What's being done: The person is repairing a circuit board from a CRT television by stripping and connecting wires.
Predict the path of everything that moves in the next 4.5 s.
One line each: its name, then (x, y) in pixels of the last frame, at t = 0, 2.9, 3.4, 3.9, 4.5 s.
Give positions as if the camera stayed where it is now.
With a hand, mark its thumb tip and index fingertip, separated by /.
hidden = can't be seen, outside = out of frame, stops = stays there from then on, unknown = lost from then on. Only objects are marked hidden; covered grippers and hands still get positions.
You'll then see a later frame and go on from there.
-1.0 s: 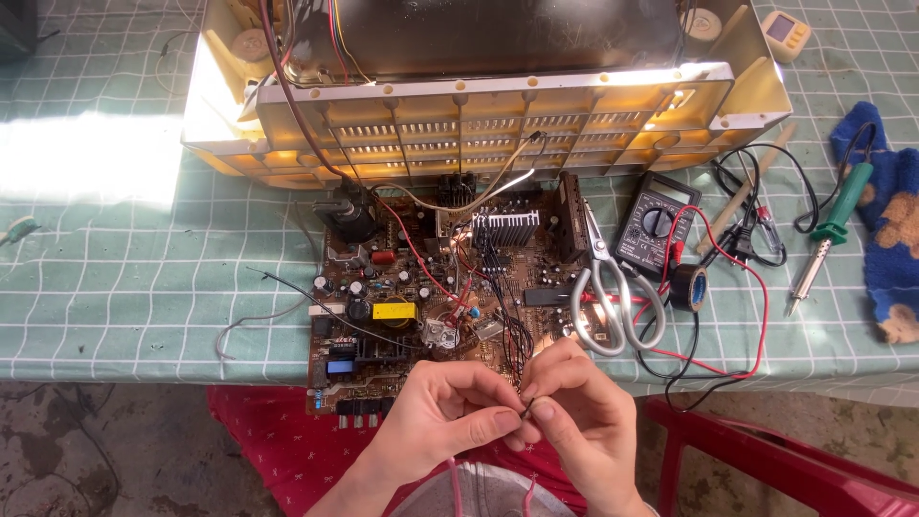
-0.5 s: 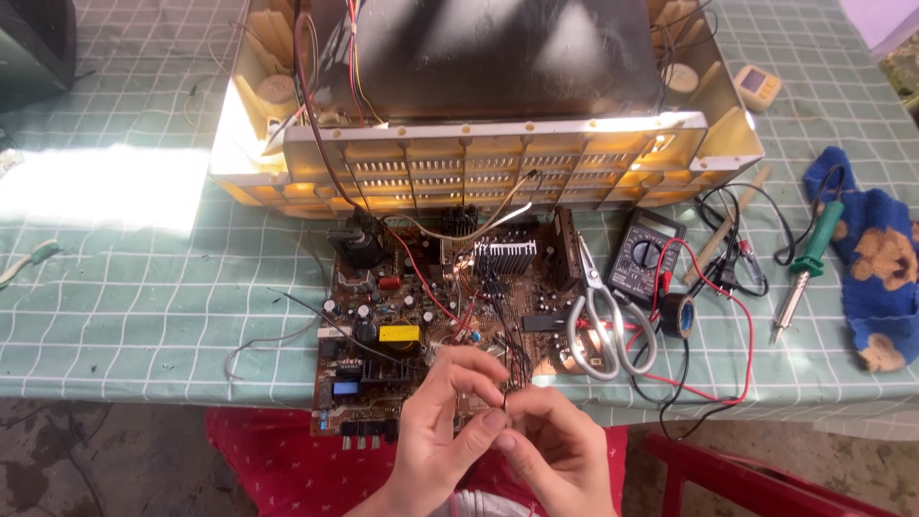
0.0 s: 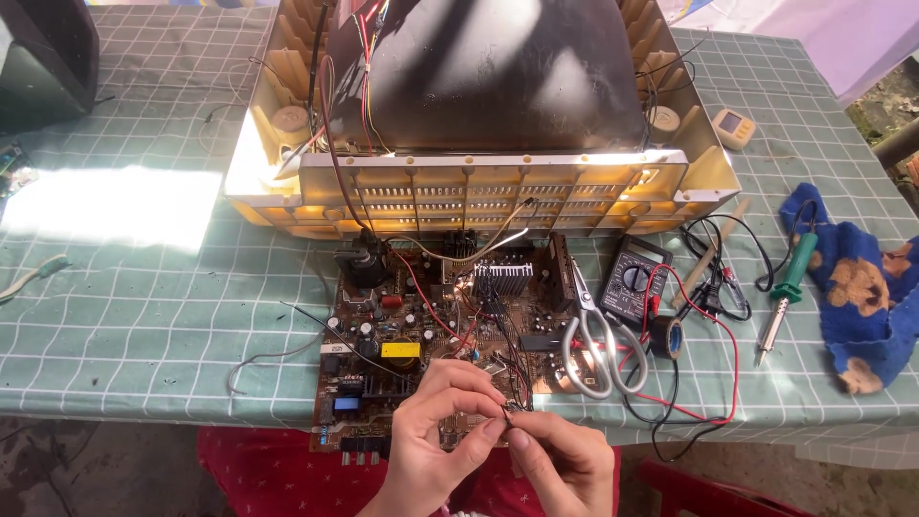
black wire bundle of the circuit board: (514, 366) (516, 359) (516, 359) (516, 359) (504, 335)

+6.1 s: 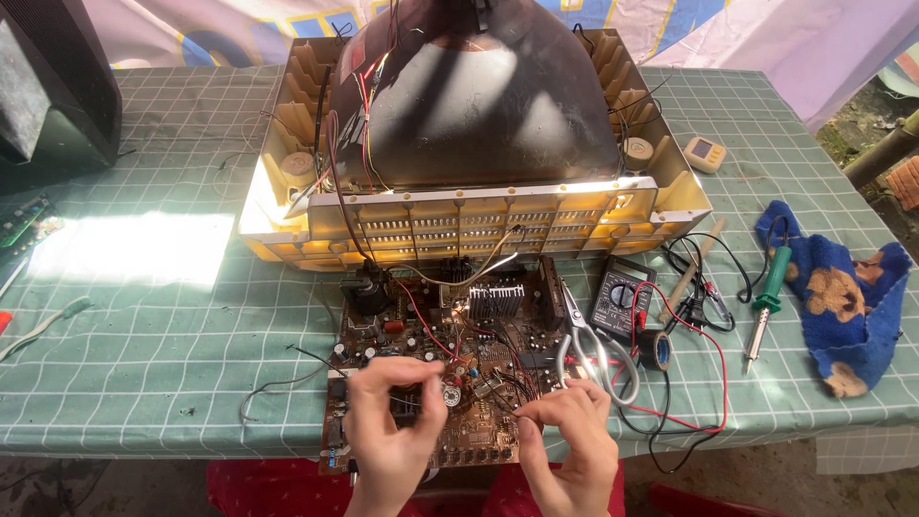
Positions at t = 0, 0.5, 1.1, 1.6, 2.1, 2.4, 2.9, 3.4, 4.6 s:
black wire bundle of the circuit board: (520, 381) (515, 377) (514, 383) (510, 381) (537, 349) stops
long thin black wire: (342, 373) (352, 380) (353, 392) (352, 395) (365, 420) (370, 419) (370, 418) (376, 417) (367, 417)
left hand: (437, 382)/(418, 372) (500, 418)/(501, 412) (521, 425)/(500, 420) (524, 432)/(508, 434) (546, 448)/(512, 426) (546, 442)/(515, 400) (535, 433)/(506, 401) (543, 429)/(535, 397) (507, 415)/(506, 415)
right hand: (524, 418)/(521, 429) (513, 416)/(515, 414) (527, 412)/(519, 407) (530, 405)/(525, 422) (595, 390)/(587, 398) (567, 406)/(557, 418) (549, 410)/(540, 423) (568, 384)/(563, 403) (551, 403)/(520, 420)

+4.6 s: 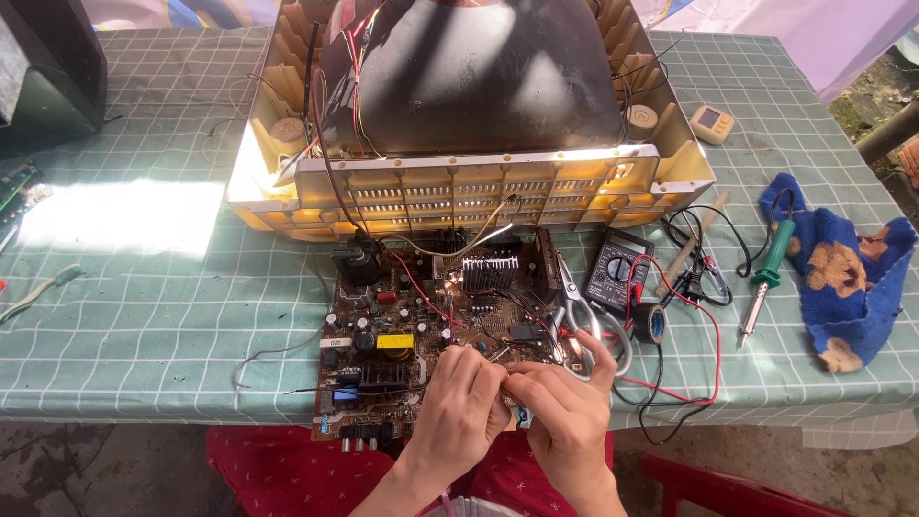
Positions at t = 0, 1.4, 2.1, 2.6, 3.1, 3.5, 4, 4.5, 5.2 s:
black wire bundle of the circuit board: (531, 327) (525, 332) (519, 331) (517, 332) (510, 329) (510, 339) (510, 351) stops
long thin black wire: (359, 386) (351, 373) (360, 371) (355, 368) (352, 368) (361, 369) stops
left hand: (497, 385)/(497, 385) (478, 369)/(475, 365) (479, 379)/(490, 365) (493, 386)/(491, 389) (480, 383)/(471, 399) (494, 392)/(489, 403) (504, 403)/(503, 401) (501, 399)/(501, 397) (504, 405)/(507, 408)
right hand: (540, 373)/(509, 390) (502, 396)/(493, 398) (518, 392)/(498, 410) (503, 395)/(492, 424) (499, 393)/(491, 377) (510, 393)/(501, 380) (519, 397)/(515, 398) (518, 394)/(517, 396) (528, 392)/(525, 398)

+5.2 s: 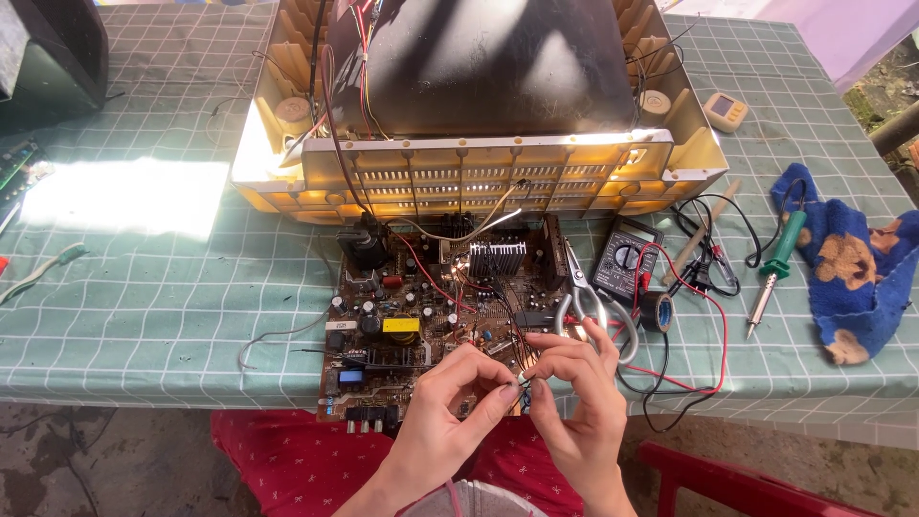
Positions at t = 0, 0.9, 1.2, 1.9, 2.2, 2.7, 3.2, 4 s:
right hand: (537, 377)/(534, 383) (527, 380)/(529, 389) (529, 381)/(531, 390) (526, 400)/(529, 400) (520, 406)/(527, 406) (523, 402)/(542, 406) (538, 388)/(550, 401) (531, 385)/(530, 375)

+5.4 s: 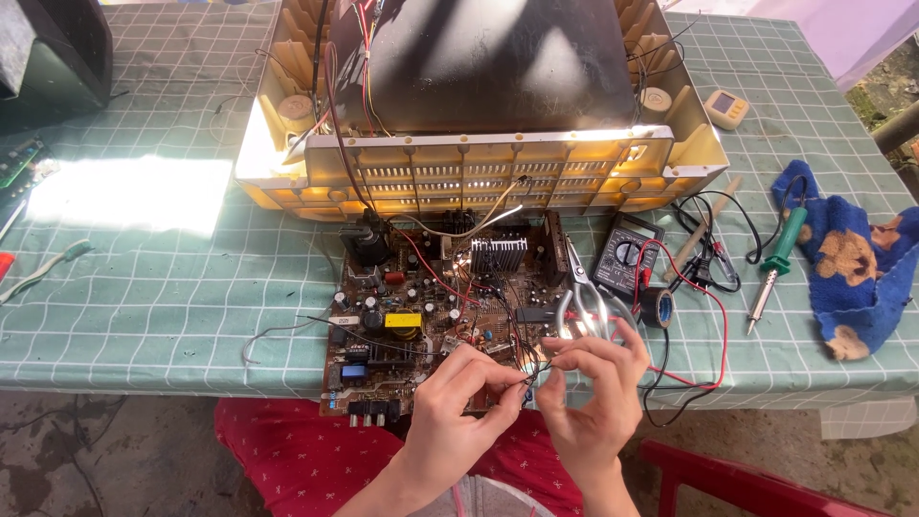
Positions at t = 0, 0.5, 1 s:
left hand: (518, 383)/(519, 379) (494, 369)/(495, 364) (467, 384)/(474, 416)
right hand: (559, 364)/(557, 367) (597, 357)/(588, 356) (548, 372)/(548, 368)

